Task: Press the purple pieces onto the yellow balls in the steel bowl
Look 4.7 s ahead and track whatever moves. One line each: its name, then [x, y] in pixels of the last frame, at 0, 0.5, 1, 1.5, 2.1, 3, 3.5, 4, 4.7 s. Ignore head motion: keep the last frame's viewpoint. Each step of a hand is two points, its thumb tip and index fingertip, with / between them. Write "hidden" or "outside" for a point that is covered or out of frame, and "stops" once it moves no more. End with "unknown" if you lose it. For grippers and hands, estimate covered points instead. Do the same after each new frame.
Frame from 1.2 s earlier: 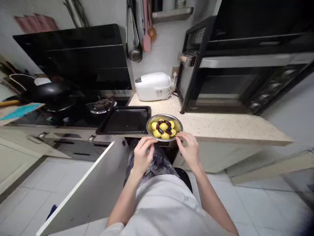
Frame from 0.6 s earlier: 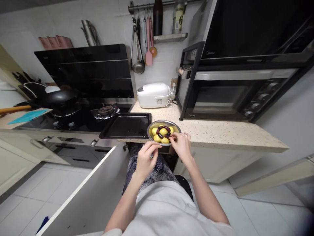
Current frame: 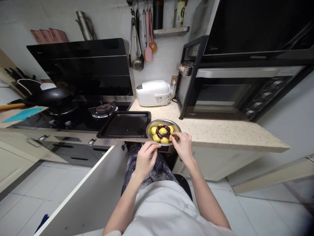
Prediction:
bunch of purple pieces: [163, 132] [163, 132] [164, 132] [166, 133] [167, 130] [156, 141] [154, 136] [155, 132] [128, 122]
left hand: [156, 149]/[162, 148] [155, 148]/[160, 146] [157, 148]/[162, 146] [167, 149]/[168, 146] [157, 135]/[161, 133] [153, 138]/[158, 137] [152, 134]/[156, 130] [151, 128]/[155, 125] [131, 118]/[131, 120]
right hand: [172, 136]/[170, 137] [167, 136]/[167, 127] [166, 137]/[165, 125] [167, 137]/[163, 132] [166, 132]/[163, 126] [156, 128]/[157, 128] [158, 128]/[157, 126] [157, 122]/[157, 119] [158, 135]/[156, 131]

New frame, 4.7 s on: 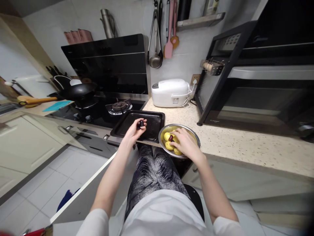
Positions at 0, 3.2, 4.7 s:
steel bowl: [179, 140] [179, 140] [152, 114]
bunch of purple pieces: [140, 124] [133, 132] [133, 132]
bunch of yellow balls: [173, 142] [177, 142] [151, 116]
left hand: [144, 119]/[143, 122] [156, 119]/[160, 115] [158, 115]/[148, 111]
right hand: [171, 142]/[169, 136] [192, 143]/[190, 144] [160, 111]/[160, 110]

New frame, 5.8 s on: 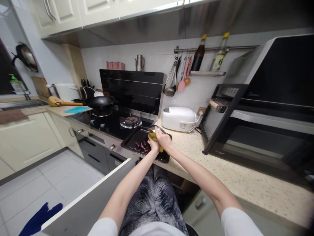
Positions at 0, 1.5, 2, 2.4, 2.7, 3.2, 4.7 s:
steel bowl: [157, 132] [187, 165] stops
large yellow ball: hidden [154, 136] [177, 149] [185, 160] [191, 161] [188, 159] [197, 163]
left hand: [159, 137]/[152, 132] [159, 143]/[160, 137] [176, 153]/[176, 145] [184, 164]/[179, 152] [186, 175]/[187, 164] [182, 179]/[184, 179] [158, 153]/[161, 148]
right hand: [157, 136]/[155, 128] [200, 168]/[200, 166] [197, 165]/[194, 159] [186, 170]/[182, 155] [188, 167]/[188, 158] [186, 164]/[186, 154] [190, 185]/[188, 177]

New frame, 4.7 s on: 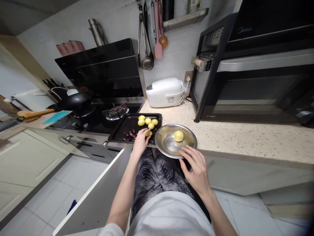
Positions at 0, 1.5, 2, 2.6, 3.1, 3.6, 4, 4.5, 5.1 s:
yellow ball: [149, 133] [171, 135] stops
left hand: [149, 136]/[151, 130] [170, 136]/[170, 134] [171, 139]/[172, 135] [169, 152]/[172, 146] [140, 137]/[142, 134] [137, 136]/[142, 135] [142, 139]/[144, 139] [140, 140]/[143, 135] [153, 131]/[157, 124]
right hand: [182, 159]/[179, 152] [184, 158]/[181, 153] [182, 154]/[179, 152] [181, 148]/[180, 144] [180, 152]/[180, 147] stops

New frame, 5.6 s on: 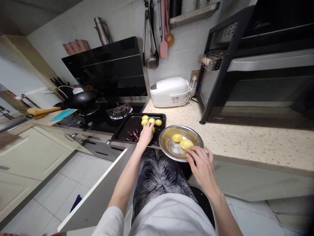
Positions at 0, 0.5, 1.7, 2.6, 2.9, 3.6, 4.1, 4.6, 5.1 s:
yellow ball: [153, 129] [154, 129] [172, 141] stops
yellow ball: [152, 121] [152, 121] [152, 121] [152, 121] [152, 121] [153, 121] [177, 149] [187, 145] [185, 148]
left hand: [153, 132]/[156, 126] [156, 130]/[157, 125] [172, 144]/[179, 136] [176, 144]/[176, 136] [169, 133]/[171, 128] [158, 125]/[162, 121] [179, 153]/[179, 145] [179, 160]/[179, 152] [179, 161]/[180, 155]
right hand: [186, 155]/[184, 152] [186, 155]/[183, 152] [186, 155]/[184, 147] [182, 149]/[183, 144] [184, 149]/[183, 145] [188, 151]/[185, 147] [177, 155]/[178, 144] [186, 146]/[187, 144] [189, 149]/[187, 146]

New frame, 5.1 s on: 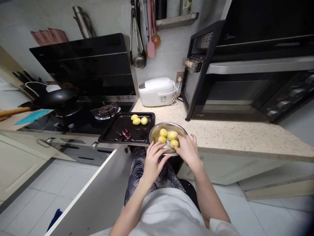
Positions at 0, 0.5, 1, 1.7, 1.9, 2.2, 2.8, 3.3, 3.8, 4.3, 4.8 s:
yellow ball: [136, 121] [136, 121] [136, 121] [138, 121] [138, 120] [138, 123] [159, 142] [160, 141] [161, 140] [159, 136] [158, 135]
left hand: [169, 156]/[169, 150] [169, 155]/[170, 151] [167, 154]/[169, 151] [143, 126]/[144, 120] [139, 125]/[140, 118] [137, 126]/[139, 120] [167, 145]/[168, 140] [166, 148]/[169, 142] [170, 151]/[168, 141] [166, 147]/[166, 135] [162, 146]/[164, 131]
right hand: [177, 144]/[175, 142] [177, 143]/[175, 140] [177, 142]/[174, 141] [171, 155]/[170, 150] [172, 155]/[169, 152] [176, 153]/[172, 153] [175, 153]/[171, 148] [170, 154]/[168, 149] [175, 151]/[169, 144] [173, 147]/[170, 140] [165, 149]/[162, 140]

